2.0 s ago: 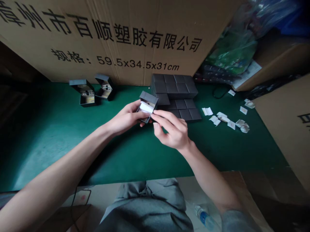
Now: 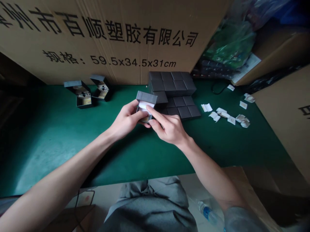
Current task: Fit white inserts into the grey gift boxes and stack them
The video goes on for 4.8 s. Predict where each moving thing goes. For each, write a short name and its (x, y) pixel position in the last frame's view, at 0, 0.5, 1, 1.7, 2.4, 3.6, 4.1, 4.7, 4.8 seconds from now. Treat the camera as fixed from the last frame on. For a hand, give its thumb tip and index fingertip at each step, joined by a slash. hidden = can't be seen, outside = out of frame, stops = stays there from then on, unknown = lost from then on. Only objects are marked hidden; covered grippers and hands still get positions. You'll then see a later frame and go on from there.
grey hinged gift box: (145, 106) (148, 109) (148, 109) (157, 117) (153, 120) (153, 110) stops
left hand: (151, 112)/(149, 109) (154, 117)/(151, 114) (151, 115)/(147, 107) (157, 121)/(154, 120) (154, 122)/(154, 120) (149, 116)/(149, 105) (145, 116)/(151, 102) (145, 115)/(149, 103) (144, 115)/(149, 104)
right hand: (153, 120)/(145, 107) (151, 121)/(144, 108) (151, 122)/(146, 112) (159, 115)/(160, 97) (160, 115)/(153, 106) (165, 114)/(158, 100) (163, 113)/(156, 97) (162, 114)/(159, 97) (162, 114)/(158, 99)

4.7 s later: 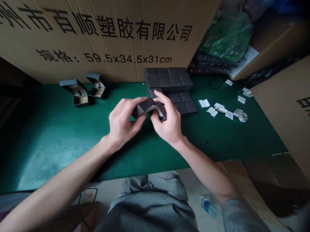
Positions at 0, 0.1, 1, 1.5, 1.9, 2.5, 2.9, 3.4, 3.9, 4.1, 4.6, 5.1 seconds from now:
left hand: (140, 112)/(144, 100) (140, 112)/(144, 100) (143, 111)/(143, 103) (141, 111)/(142, 105) (141, 110)/(142, 105) (145, 111)/(147, 105) (141, 111)/(146, 101) (142, 112)/(147, 103) (142, 111)/(146, 103) (142, 111)/(147, 104) (143, 111)/(146, 106) (142, 111)/(146, 107)
right hand: (157, 110)/(153, 93) (157, 110)/(152, 96) (157, 110)/(149, 104) (158, 111)/(147, 103) (159, 112)/(148, 104) (164, 111)/(151, 96) (158, 111)/(151, 92) (161, 111)/(150, 93) (160, 112)/(149, 98) (160, 111)/(150, 98) (160, 111)/(149, 103) (160, 112)/(149, 106)

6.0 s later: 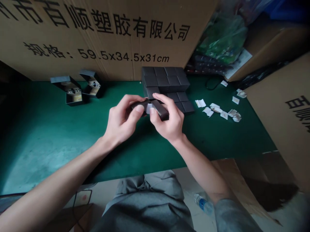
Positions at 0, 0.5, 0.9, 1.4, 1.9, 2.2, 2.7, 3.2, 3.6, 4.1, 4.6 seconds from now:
grey hinged gift box: (150, 108) (146, 104) (139, 104) (136, 103) (126, 98) (126, 97) (123, 94) (121, 92) (119, 91) (117, 91) (126, 94)
white ring cushion insert: (216, 108) (216, 108) (214, 107) (216, 104) (153, 118) (135, 130) (126, 143) (127, 143) (123, 145) (120, 147) (121, 148)
left hand: (144, 106)/(143, 103) (139, 98)/(146, 100) (136, 99)/(142, 101) (132, 95)/(144, 98) (126, 95)/(137, 95) (124, 93)/(133, 95) (119, 89)/(129, 93) (114, 80)/(128, 90) (107, 80)/(126, 86) (102, 76)/(123, 85) (113, 85)/(129, 85)
right hand: (152, 110)/(153, 95) (187, 99)/(179, 87) (214, 112)/(213, 101) (214, 104)/(216, 100) (158, 111)/(148, 100) (133, 139)/(128, 134) (127, 153)/(124, 138) (123, 159)/(127, 139) (125, 150)/(126, 148) (131, 149)/(119, 148) (125, 152)/(119, 148)

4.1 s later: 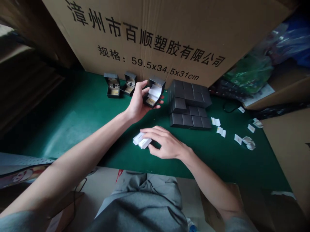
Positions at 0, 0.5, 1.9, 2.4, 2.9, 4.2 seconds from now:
grey hinged gift box: (154, 93) (159, 97) (166, 102) (168, 101) (169, 99) (174, 102)
white ring cushion insert: (142, 140) (142, 141) (168, 109) (168, 106) (168, 104) (173, 105)
left hand: (148, 78)/(160, 89) (152, 87)/(163, 90) (164, 94)/(170, 94) (160, 106)/(170, 91) (166, 114)/(168, 88) (166, 113)/(172, 91)
right hand: (150, 145)/(142, 141) (145, 146)/(141, 141) (167, 113)/(166, 106) (167, 112)/(165, 103) (167, 112)/(164, 103) (172, 111)/(168, 105)

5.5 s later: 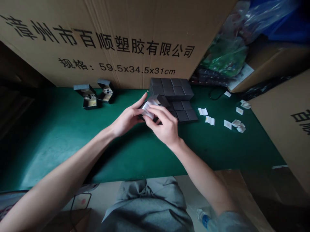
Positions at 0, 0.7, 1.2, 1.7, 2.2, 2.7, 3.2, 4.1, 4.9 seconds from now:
grey hinged gift box: (152, 107) (144, 100) (145, 101) (144, 102) (144, 102) (144, 100) (143, 99) (147, 105) (146, 105)
white ring cushion insert: (148, 110) (141, 104) (140, 104) (139, 106) (139, 106) (139, 105) (138, 104) (142, 109) (142, 108)
left hand: (144, 111)/(146, 94) (138, 100)/(146, 93) (142, 109)/(147, 92) (138, 114)/(146, 97) (138, 113)/(146, 98) (138, 111)/(146, 98) (137, 111)/(144, 96) (142, 117)/(149, 96) (148, 119)/(147, 94)
right hand: (146, 116)/(145, 110) (152, 119)/(147, 110) (149, 119)/(143, 112) (147, 121)/(143, 115) (147, 121)/(143, 115) (148, 120)/(143, 113) (149, 119)/(143, 112) (147, 117)/(145, 117) (150, 118)/(144, 118)

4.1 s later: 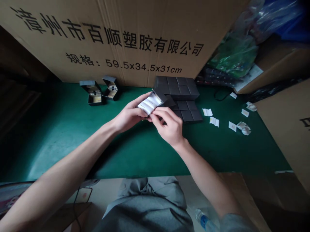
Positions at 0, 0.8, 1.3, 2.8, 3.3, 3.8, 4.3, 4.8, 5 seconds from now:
left hand: (147, 115)/(155, 94) (153, 117)/(152, 92) (153, 117)/(152, 92) (145, 103)/(153, 92) (145, 100)/(153, 95) (151, 105)/(156, 102) (156, 117)/(161, 96) (155, 115)/(159, 93) (155, 113)/(159, 94)
right hand: (153, 115)/(150, 115) (155, 117)/(149, 116) (155, 116)/(150, 115) (156, 117)/(149, 112) (150, 111)/(151, 119) (151, 112)/(155, 116) (152, 117)/(161, 113) (153, 114)/(155, 119) (154, 113)/(155, 119)

